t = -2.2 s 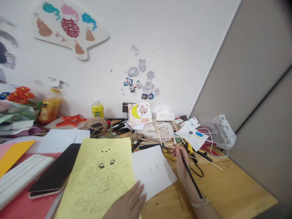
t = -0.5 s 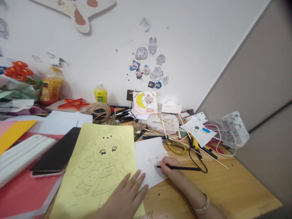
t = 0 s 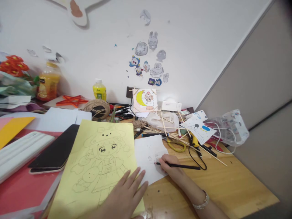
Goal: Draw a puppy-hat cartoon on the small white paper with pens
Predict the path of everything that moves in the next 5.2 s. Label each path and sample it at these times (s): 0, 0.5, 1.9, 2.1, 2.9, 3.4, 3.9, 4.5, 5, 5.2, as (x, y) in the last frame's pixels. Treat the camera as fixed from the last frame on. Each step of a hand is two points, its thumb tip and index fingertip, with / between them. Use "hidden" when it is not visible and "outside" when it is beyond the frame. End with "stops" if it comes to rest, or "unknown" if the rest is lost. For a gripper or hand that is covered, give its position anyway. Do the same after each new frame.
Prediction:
black pencil: (178, 166) (179, 165) (185, 168) (184, 169) (179, 166) stops
left hand: (140, 216)/(149, 185) (138, 216)/(150, 184) outside/(151, 187) (146, 218)/(151, 187) (141, 218)/(151, 184) (141, 216)/(151, 184) (140, 217)/(152, 185) (140, 213)/(151, 185) (139, 215)/(152, 186) (138, 214)/(150, 184)
right hand: (160, 159)/(164, 169) (161, 158)/(165, 168) (166, 151)/(164, 153) (159, 157)/(161, 161) (159, 159)/(165, 167) (158, 159)/(163, 169) (160, 159)/(166, 167) stops

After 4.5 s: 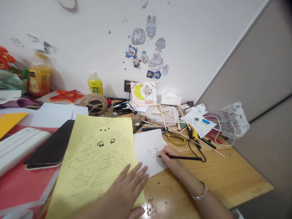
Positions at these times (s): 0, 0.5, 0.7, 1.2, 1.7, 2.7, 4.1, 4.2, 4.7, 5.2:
left hand: (141, 204)/(151, 177) (139, 205)/(151, 178) (138, 204)/(150, 177) (140, 205)/(151, 177) (144, 211)/(150, 178) (141, 209)/(151, 178) (141, 207)/(152, 177) (140, 208)/(151, 178) (140, 204)/(151, 177) (138, 205)/(151, 178)
right hand: (161, 152)/(165, 160) (162, 151)/(167, 159) (162, 152)/(167, 159) (161, 153)/(166, 160) (157, 156)/(161, 161) (157, 155)/(162, 163) (161, 153)/(167, 160) (161, 153)/(166, 161) (161, 154)/(166, 161) (163, 151)/(168, 159)

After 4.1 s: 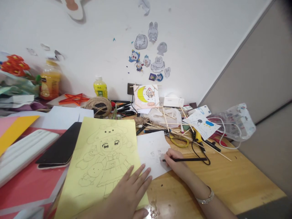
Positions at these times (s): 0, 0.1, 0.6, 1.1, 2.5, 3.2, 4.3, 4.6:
black pencil: (184, 160) (183, 160) (183, 160) (184, 159) (185, 159) (184, 161) (185, 172) (182, 163)
right hand: (164, 155)/(170, 162) (164, 155)/(169, 163) (164, 156)/(169, 163) (166, 153)/(171, 161) (166, 155)/(170, 162) (165, 155)/(170, 162) (162, 158)/(163, 159) (161, 156)/(166, 164)

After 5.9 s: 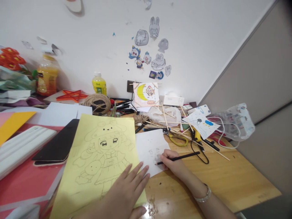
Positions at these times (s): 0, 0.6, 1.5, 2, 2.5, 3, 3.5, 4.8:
black pencil: (178, 158) (178, 159) (179, 158) (184, 156) (183, 157) (183, 156) (184, 157) (189, 160)
left hand: (142, 207)/(152, 177) (141, 207)/(152, 176) (140, 204)/(152, 177) (139, 203)/(151, 176) (140, 201)/(151, 176) (140, 200)/(151, 176) (141, 205)/(152, 178) (141, 211)/(150, 177)
right hand: (159, 156)/(166, 164) (161, 156)/(166, 164) (162, 155)/(167, 163) (166, 152)/(172, 160) (167, 153)/(171, 161) (167, 153)/(173, 160) (167, 151)/(170, 161) (168, 149)/(167, 157)

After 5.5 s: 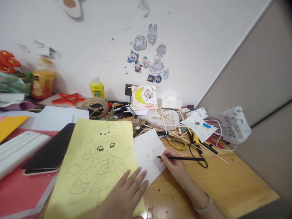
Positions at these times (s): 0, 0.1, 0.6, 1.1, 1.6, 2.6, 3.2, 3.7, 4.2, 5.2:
black pencil: (181, 158) (181, 166) (180, 166) (182, 164) (186, 165) (179, 163) (180, 162) (179, 163) (181, 163) (184, 159)
left hand: (139, 214)/(151, 182) (138, 215)/(151, 184) (138, 214)/(151, 184) (139, 214)/(151, 184) outside/(150, 184) (139, 217)/(150, 184) (138, 215)/(150, 184) (139, 214)/(151, 184) (139, 214)/(150, 184) (140, 212)/(150, 184)
right hand: (162, 155)/(162, 159) (160, 158)/(163, 165) (161, 158)/(168, 167) (164, 156)/(168, 167) (164, 155)/(164, 162) (160, 160)/(167, 169) (161, 160)/(167, 169) (160, 160)/(167, 169) (162, 159)/(167, 170) (166, 155)/(172, 166)

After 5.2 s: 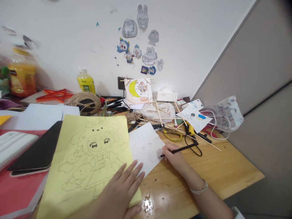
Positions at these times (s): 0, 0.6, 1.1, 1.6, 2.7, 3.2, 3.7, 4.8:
black pencil: (179, 150) (178, 149) (179, 148) (176, 154) (181, 146) (178, 159) (174, 156) (172, 156)
left hand: (137, 201)/(146, 175) (137, 200)/(146, 175) (138, 203)/(147, 176) (137, 202)/(147, 175) (137, 208)/(146, 176) (142, 209)/(146, 178) (139, 206)/(148, 175) (141, 209)/(146, 177)
right hand: (162, 147)/(168, 157) (162, 145)/(167, 155) (163, 147)/(167, 156) (156, 155)/(163, 163) (162, 148)/(168, 156) (156, 151)/(157, 152) (155, 151)/(160, 160) (154, 154)/(161, 164)

